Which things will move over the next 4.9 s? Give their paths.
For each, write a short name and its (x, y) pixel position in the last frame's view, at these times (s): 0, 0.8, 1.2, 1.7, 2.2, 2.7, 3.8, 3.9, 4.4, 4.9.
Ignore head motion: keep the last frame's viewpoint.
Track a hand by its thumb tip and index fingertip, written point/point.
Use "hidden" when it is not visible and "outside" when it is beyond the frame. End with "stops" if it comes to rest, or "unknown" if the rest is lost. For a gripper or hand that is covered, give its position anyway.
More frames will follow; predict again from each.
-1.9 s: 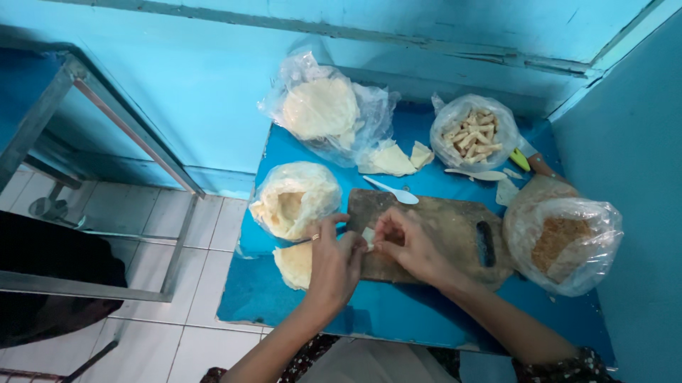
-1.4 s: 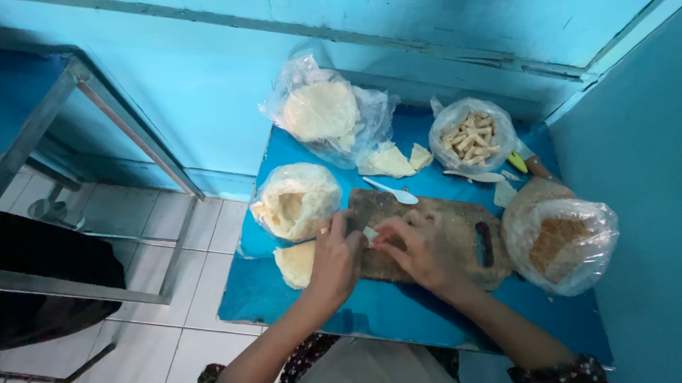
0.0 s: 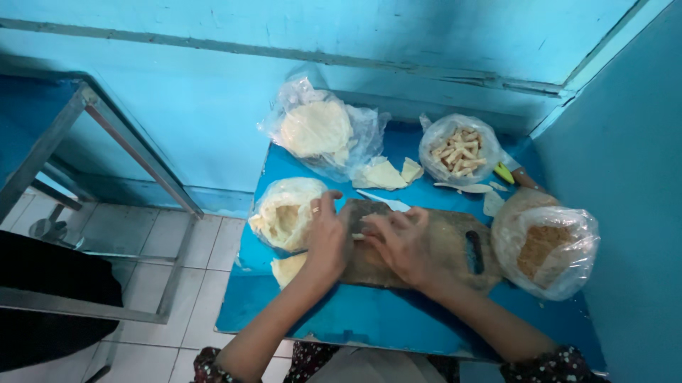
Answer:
small rolled pastry wrapper: (358, 236) (399, 259) (407, 269) (401, 272) (386, 260) (399, 279) (407, 271) (410, 265) hidden hidden
left hand: (348, 226)/(352, 207) (384, 268)/(392, 249) (397, 274)/(404, 257) (396, 278)/(396, 265) (391, 274)/(380, 237) (395, 286)/(383, 245) (397, 278)/(398, 271) (401, 274)/(402, 264) (480, 119)/(471, 105) (522, 345)/(572, 293)
right hand: (368, 237)/(366, 221) (420, 252)/(413, 220) (420, 272)/(429, 230) (418, 268)/(431, 230) (429, 256)/(444, 218) (416, 275)/(408, 233) (411, 278)/(416, 233) (417, 271)/(425, 223) (531, 242)/(561, 212) (552, 231)/(499, 198)

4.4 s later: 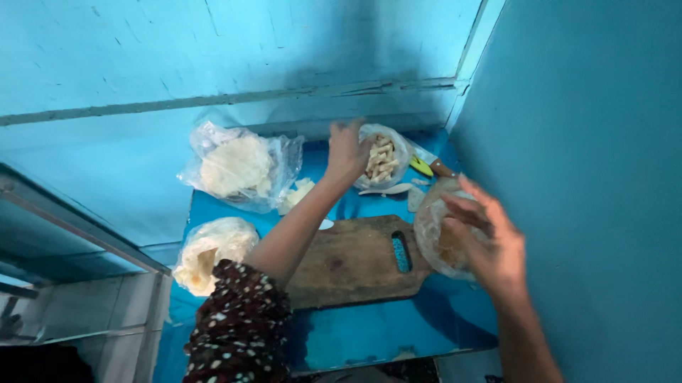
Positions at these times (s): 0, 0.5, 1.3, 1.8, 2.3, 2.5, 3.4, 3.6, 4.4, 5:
white plastic spoon: (324, 224) (324, 224) (324, 224) (324, 224) (324, 224) (324, 224) (323, 226) (315, 231) (163, 266) hidden
folded scrap of pastry wrapper: (295, 197) (295, 197) (295, 197) (295, 197) (295, 197) (295, 197) (349, 175) (357, 196) (282, 269) (349, 292)
left hand: (381, 123)/(371, 112) (462, 330)/(487, 268) (405, 195)/(393, 160) (405, 228)/(402, 186) (260, 213)/(249, 198) (262, 233)/(253, 217) (315, 218)/(318, 214) (309, 226)/(311, 221) (151, 289)/(160, 274) (376, 218)/(385, 208)
right hand: (454, 227)/(471, 193) (458, 214)/(402, 194) (486, 229)/(470, 174) (483, 192)/(401, 177) (384, 221)/(373, 213) (329, 202)/(329, 195) (359, 173)/(348, 169) (366, 198)/(360, 194) (313, 263)/(305, 259) (371, 300)/(356, 288)

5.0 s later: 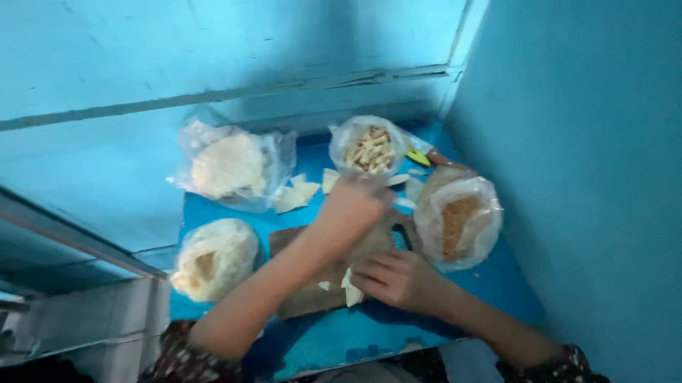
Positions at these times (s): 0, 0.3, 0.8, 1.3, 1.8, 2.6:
folded scrap of pastry wrapper: (353, 287) (377, 313) (355, 277) (381, 257) (315, 267) (358, 207)
stack of cut pastry wrappers: (226, 326) (226, 326) (226, 326) (226, 326) (226, 326) (246, 334)
left hand: (374, 211)/(383, 200) (444, 215)/(445, 205) (452, 196)/(449, 194) (323, 276)/(335, 244) (223, 327)/(203, 324) (262, 345)/(241, 315)
right hand: (373, 293)/(357, 282) (391, 321)/(377, 309) (373, 283)/(362, 273) (392, 261)/(370, 255) (349, 264)/(331, 266) (360, 197)/(358, 201)

